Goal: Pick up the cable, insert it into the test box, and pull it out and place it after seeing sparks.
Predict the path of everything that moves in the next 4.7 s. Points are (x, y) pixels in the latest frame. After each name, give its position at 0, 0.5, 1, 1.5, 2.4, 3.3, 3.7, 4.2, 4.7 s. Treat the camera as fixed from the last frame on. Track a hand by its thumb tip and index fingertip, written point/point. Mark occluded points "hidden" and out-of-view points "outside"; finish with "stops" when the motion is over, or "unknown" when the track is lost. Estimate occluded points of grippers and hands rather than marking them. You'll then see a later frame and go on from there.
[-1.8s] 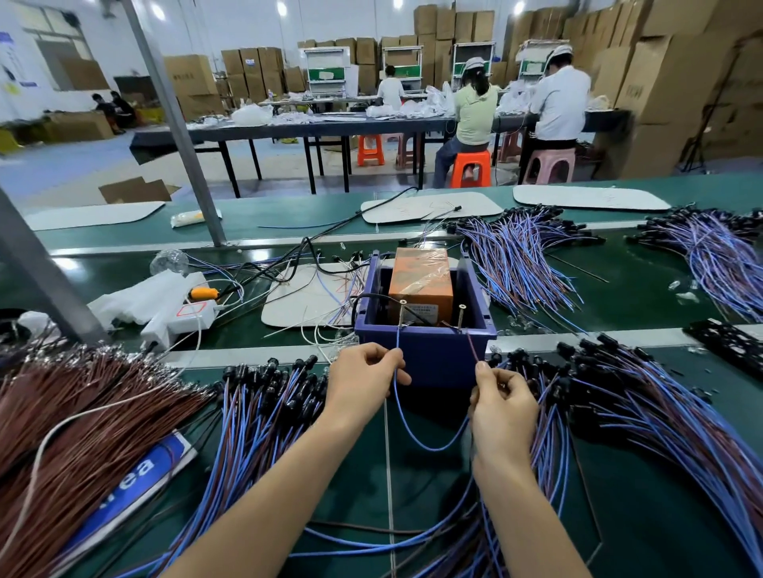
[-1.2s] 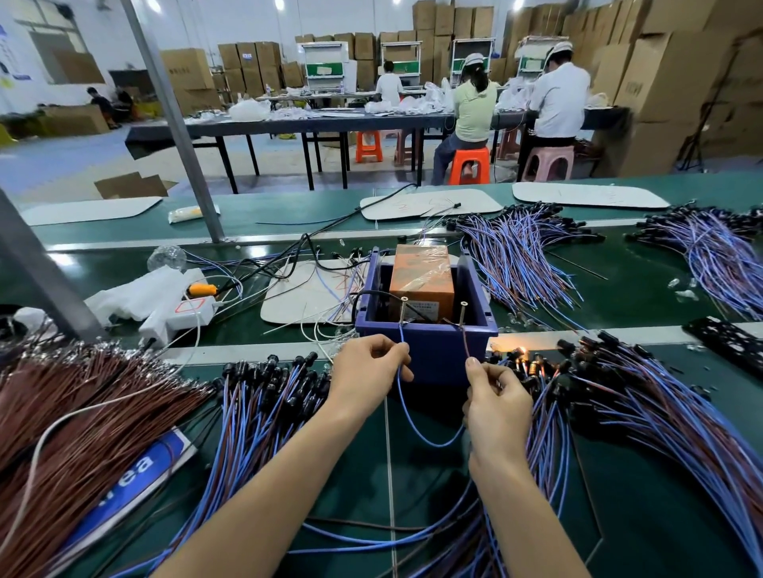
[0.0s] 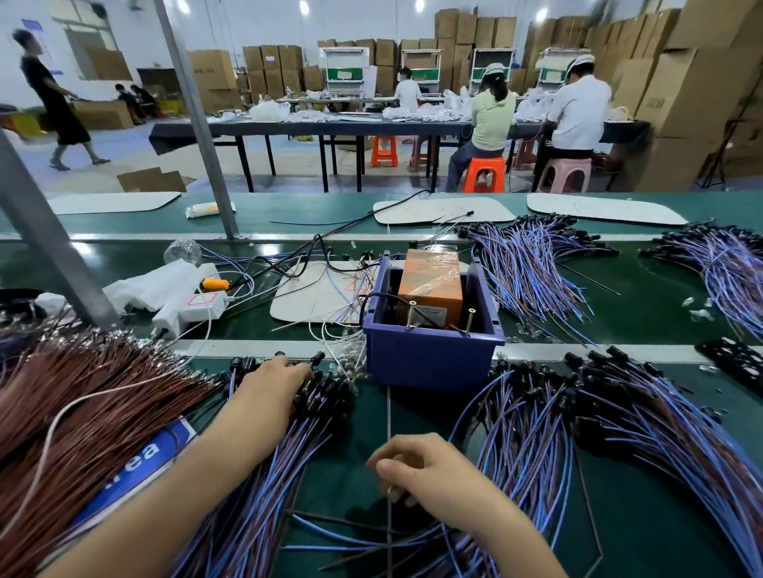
blue and brown cable with black lamp end: hidden (300, 408) (472, 424) (496, 458) (444, 447) (447, 436) (454, 428) stops
left hand: (278, 397)/(306, 373) (320, 337)/(321, 315) (383, 438)/(386, 447) (384, 425)/(380, 436) (433, 365)/(431, 352) (403, 351)/(417, 352) (413, 339)/(427, 345) (409, 338)/(423, 349) (409, 341)/(422, 352)
right hand: (376, 459)/(362, 469) (373, 396)/(354, 414) (517, 364)/(506, 379) (528, 366)/(543, 371) (422, 380)/(434, 393) (460, 369)/(433, 375) (466, 352)/(437, 359) stops

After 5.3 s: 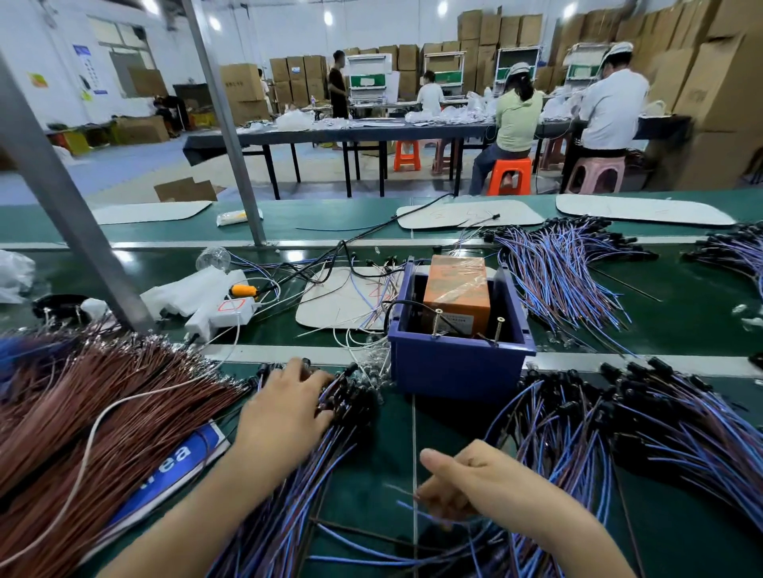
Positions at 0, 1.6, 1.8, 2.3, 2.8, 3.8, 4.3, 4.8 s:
blue and brown cable with black lamp end: hidden (438, 362) (571, 438) (679, 308) (474, 479) (468, 483) (479, 494) (480, 494)
left hand: (336, 401)/(334, 376) (529, 446)/(561, 434) (522, 544)/(553, 561) (440, 455)/(477, 446) (480, 373)/(490, 363) (461, 350)/(474, 353) (434, 354)/(446, 366) (432, 344)/(446, 358)
right hand: (417, 441)/(412, 497) (497, 359)/(452, 352) (623, 382)/(544, 327) outside/(750, 270) (474, 406)/(458, 464) (473, 370)/(462, 380) (492, 367)/(472, 377) (492, 360)/(472, 372)

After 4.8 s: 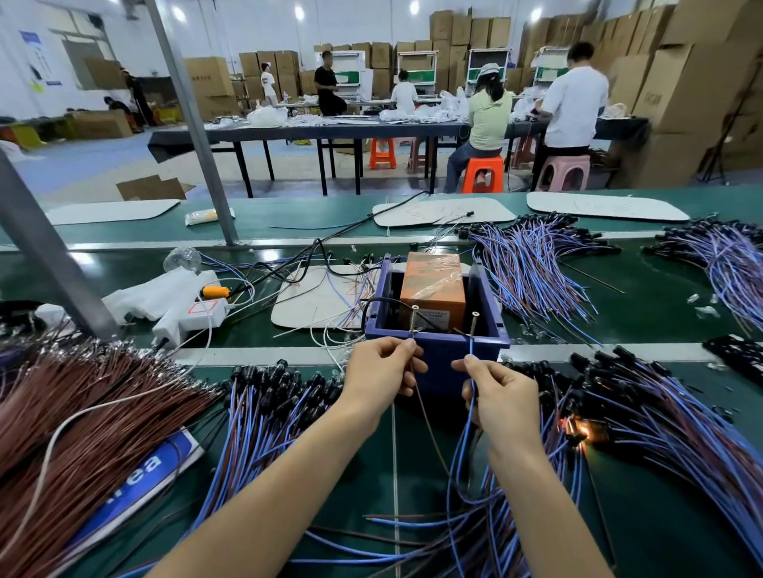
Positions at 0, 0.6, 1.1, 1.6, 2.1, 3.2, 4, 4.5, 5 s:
blue and brown cable with black lamp end: (459, 486) (459, 488) (465, 411) (507, 471) hidden hidden hidden hidden hidden
blue and brown cable with black lamp end: hidden hidden hidden hidden hidden (513, 357) (453, 451) (447, 467) (453, 468)
left hand: (410, 340)/(423, 354) (423, 347)/(435, 354) (345, 329)/(355, 329) (342, 522)/(342, 531) (326, 403)/(327, 395) (449, 419)/(462, 380) (454, 366)/(474, 374) (455, 372)/(447, 352) (418, 341)/(430, 353)
right hand: (468, 354)/(449, 366) (457, 360)/(440, 376) (468, 434)/(464, 428) (543, 432)/(508, 414) (462, 426)/(439, 425) (508, 369)/(483, 384) (480, 341)/(467, 338) (453, 349)/(444, 344) (458, 349)/(444, 349)

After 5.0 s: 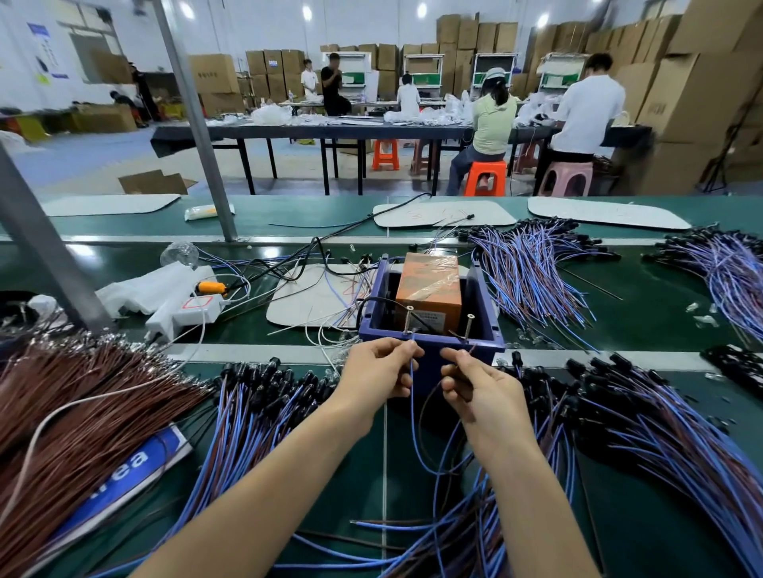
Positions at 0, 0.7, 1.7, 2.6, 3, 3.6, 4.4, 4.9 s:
blue and brown cable with black lamp end: hidden hidden hidden (548, 387) (640, 261) (431, 454) (445, 471) (445, 476)
left hand: (412, 342)/(423, 355) (405, 344)/(416, 360) (311, 424)/(327, 382) (440, 532)/(484, 503) (408, 527)/(456, 495) (436, 344)/(452, 343) (399, 393)/(397, 306) (367, 416)/(388, 363)
right hand: (453, 351)/(438, 351) (454, 358)/(435, 355) (385, 473)/(385, 502) (594, 319)/(565, 304) (622, 250)/(593, 293) (414, 438)/(420, 490) (464, 360)/(444, 381) (456, 369)/(437, 390)

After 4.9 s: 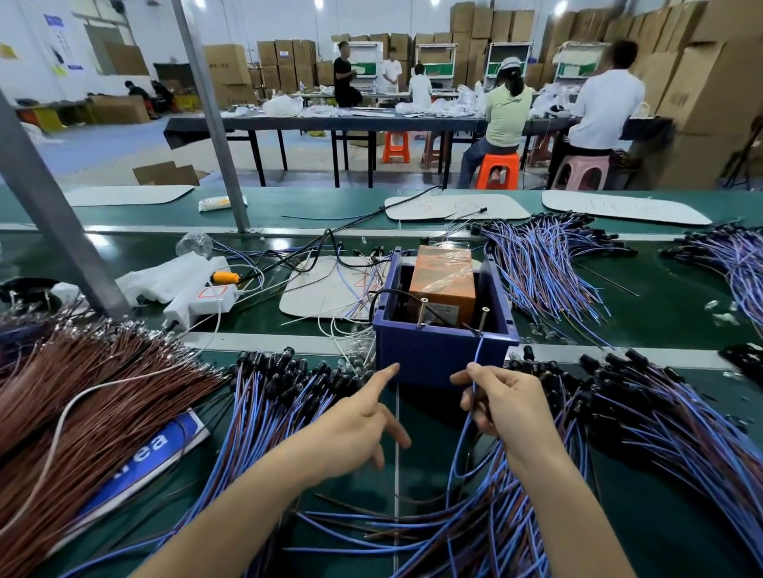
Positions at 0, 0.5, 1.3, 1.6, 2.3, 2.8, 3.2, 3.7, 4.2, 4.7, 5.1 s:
blue and brown cable with black lamp end: (458, 467) (457, 469) (458, 470) (460, 470) (423, 511) hidden hidden hidden hidden hidden hidden
blue and brown cable with black lamp end: hidden hidden hidden hidden hidden hidden (334, 407) (464, 397) (592, 325) (486, 379) (461, 439)
left hand: (381, 406)/(402, 354) (368, 369)/(371, 328) (422, 341)/(435, 353) (424, 332)/(438, 347) (345, 465)/(392, 479) (324, 400)/(346, 356) (350, 380)/(370, 332) (480, 519)/(524, 529) (345, 402)/(373, 376) (410, 371)/(419, 328) (452, 348)/(465, 347)
right hand: (470, 362)/(450, 382) (477, 359)/(455, 378) (470, 362)/(449, 380) (472, 362)/(450, 379) (421, 456)/(401, 470) (417, 445)/(397, 456) (401, 419)/(375, 456) (455, 363)/(424, 362) (736, 283)/(724, 273) (486, 345)/(473, 378) (443, 396)/(429, 397)

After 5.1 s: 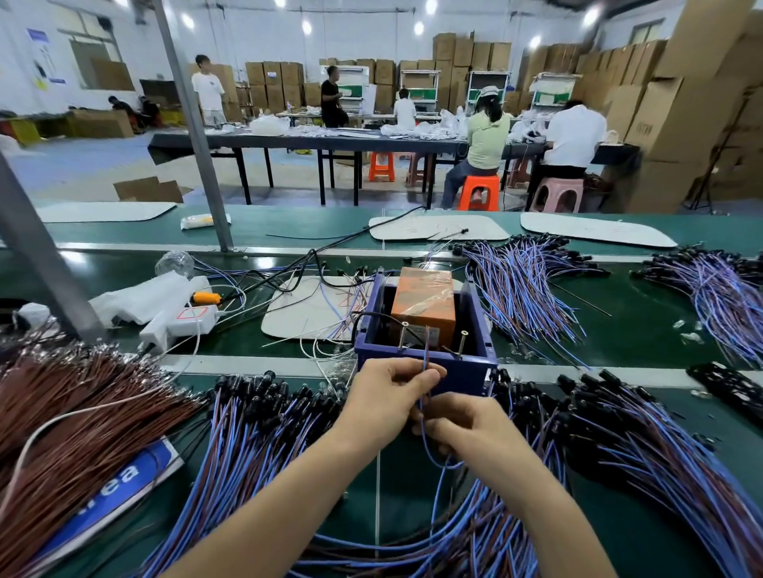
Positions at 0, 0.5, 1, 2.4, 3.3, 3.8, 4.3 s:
blue and brown cable with black lamp end: hidden hidden hidden hidden (302, 512) (404, 471) (545, 414)
left hand: (432, 372)/(445, 371) (406, 365)/(425, 384) (407, 363)/(425, 382) (406, 364)/(423, 380) (296, 495)/(322, 470) unknown
right hand: (424, 421)/(410, 422) (452, 395)/(444, 420) (449, 400)/(439, 426) (453, 403)/(440, 425) (362, 516)/(368, 526) unknown

